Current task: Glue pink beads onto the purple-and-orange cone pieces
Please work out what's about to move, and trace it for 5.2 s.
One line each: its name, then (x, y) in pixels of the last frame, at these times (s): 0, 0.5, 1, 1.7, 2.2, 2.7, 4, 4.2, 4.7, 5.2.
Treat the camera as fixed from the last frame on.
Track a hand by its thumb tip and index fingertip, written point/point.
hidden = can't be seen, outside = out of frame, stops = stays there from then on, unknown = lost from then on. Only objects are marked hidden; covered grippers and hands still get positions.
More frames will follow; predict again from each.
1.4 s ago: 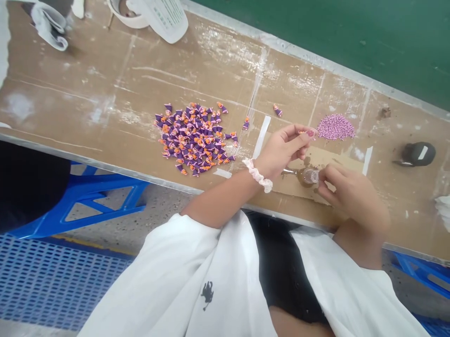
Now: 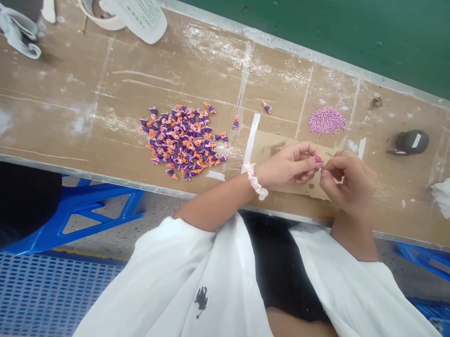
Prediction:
purple-and-orange cone piece: (319, 164) (319, 167) (316, 170) (282, 111) (267, 86) stops
left hand: (338, 158)/(317, 164) (335, 170)/(316, 169) (333, 175)/(314, 172) (278, 103)/(277, 96) (291, 123)/(296, 122) (333, 158)/(323, 160) (328, 163)/(322, 165) (329, 167)/(324, 164) (320, 163)/(318, 163) (330, 174)/(317, 173)
right hand: (326, 169)/(327, 176) (324, 173)/(328, 179) (322, 176)/(326, 183) (331, 145)/(327, 142) (324, 136)/(324, 138) (328, 156)/(329, 158) (325, 163)/(330, 169) (326, 163)/(331, 167) (322, 162)/(327, 166) (322, 170)/(328, 176)

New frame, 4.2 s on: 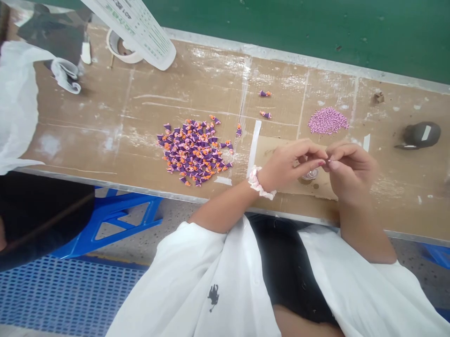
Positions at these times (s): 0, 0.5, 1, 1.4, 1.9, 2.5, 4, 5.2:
thin wooden toothpick: hidden hidden hidden (319, 171) (314, 169) (321, 172) (322, 169) (333, 164)
left hand: (328, 166)/(325, 163) (320, 162)/(318, 163) (329, 173)/(318, 172) (308, 131)/(300, 138) (295, 124)/(291, 133) (240, 132)/(231, 137) (251, 112)/(256, 115) (336, 151)/(321, 155)
right hand: (326, 162)/(331, 166) (322, 161)/(327, 165) (323, 169)/(329, 175) (322, 171)/(326, 176) (316, 176)/(322, 182) (322, 175)/(325, 180) (324, 171)/(326, 177) (333, 171)/(341, 178)

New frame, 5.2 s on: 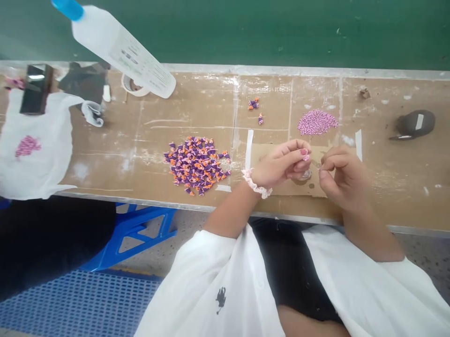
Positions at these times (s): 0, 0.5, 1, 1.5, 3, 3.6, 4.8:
purple-and-orange cone piece: (307, 156) (313, 167) (310, 168) (304, 159) hidden hidden hidden
thin wooden toothpick: (318, 164) (320, 168) (316, 167) (322, 155) hidden hidden hidden
left hand: (315, 151)/(306, 156) (319, 164)/(313, 166) (316, 167)/(306, 167) (307, 156)/(302, 155) (289, 141)/(295, 142) (289, 142)/(295, 142) (314, 155)/(310, 159)
right hand: (319, 170)/(326, 176) (318, 168)/(322, 174) (314, 170)/(315, 176) (322, 160)/(324, 161) (321, 135)/(319, 136) (324, 129)/(327, 132) (318, 157)/(318, 149)

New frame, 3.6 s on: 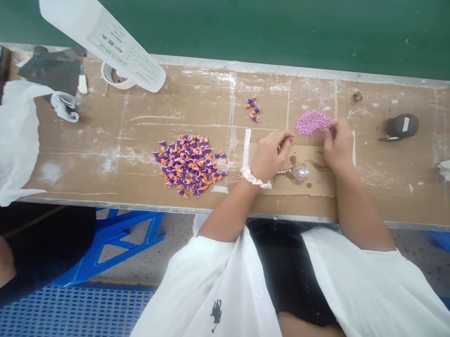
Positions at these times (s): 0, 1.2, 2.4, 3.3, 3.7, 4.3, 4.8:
left hand: (288, 141)/(294, 142) (315, 154)/(310, 158) (311, 155)/(308, 161) (263, 152)/(255, 149) (228, 160)/(222, 163) (228, 161)/(219, 156) (228, 154)/(226, 154)
right hand: (320, 129)/(324, 132) (319, 157)/(318, 149) (312, 158)/(316, 161) (319, 163)/(324, 168) (318, 166)/(322, 173) stops

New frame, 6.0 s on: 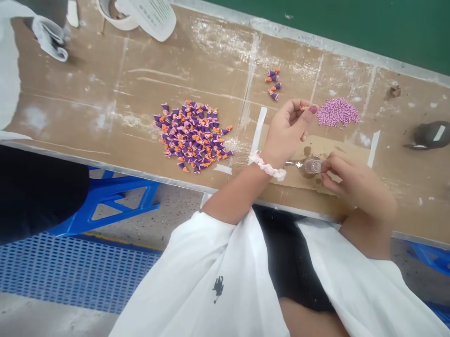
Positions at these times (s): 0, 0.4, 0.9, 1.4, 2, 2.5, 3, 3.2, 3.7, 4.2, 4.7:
purple-and-orange cone piece: (308, 109) (309, 109) (331, 132) (344, 153) (338, 154) (337, 152) (347, 151) (347, 152) (343, 143) (343, 154) (344, 156)
thin wooden toothpick: (321, 166) (319, 165) (332, 163) (350, 159) (344, 161) (342, 160) (350, 159) (351, 159) (349, 152) (348, 157) (348, 159)
left hand: (315, 105)/(311, 111) (318, 109)/(311, 115) (341, 122)/(326, 139) (362, 146)/(339, 158) (362, 152)/(333, 158) (362, 152)/(332, 160) (367, 151)/(344, 155) (368, 152)/(345, 156) (364, 144)/(341, 147) (363, 150)/(338, 154) (367, 151)/(336, 158)
right hand: (324, 173)/(327, 178) (322, 173)/(325, 178) (347, 160)/(350, 167) (347, 160)/(354, 167) (342, 160)/(347, 167) (340, 161)/(343, 167) (342, 163)/(348, 162) (342, 163)/(348, 163) (347, 158)/(352, 159) (344, 158)/(348, 163) (346, 160)/(348, 167)

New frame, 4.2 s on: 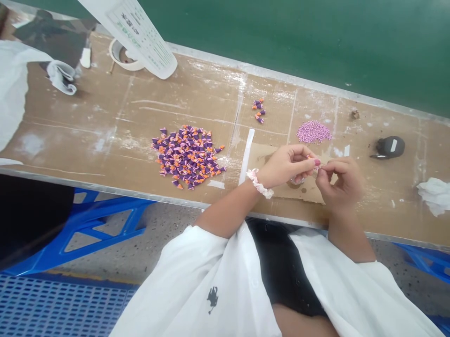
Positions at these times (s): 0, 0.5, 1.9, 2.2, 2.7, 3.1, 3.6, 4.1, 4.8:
purple-and-orange cone piece: hidden hidden hidden hidden (251, 132) (312, 140) (318, 172) (326, 177) (326, 173)
left hand: (329, 162)/(313, 166) (331, 162)/(313, 169) (217, 151)/(212, 144) (216, 148)/(216, 149) (250, 135)/(245, 140) (322, 143)/(308, 133) (328, 173)/(316, 172) (336, 179)/(328, 179) (342, 175)/(321, 177)
right hand: (320, 169)/(322, 172) (321, 171)/(323, 176) (329, 153)/(336, 161) (326, 150)/(324, 148) (317, 146)/(312, 147) (320, 143)/(317, 146) (326, 175)/(321, 176) (327, 180)/(328, 180) (321, 180)/(326, 175)

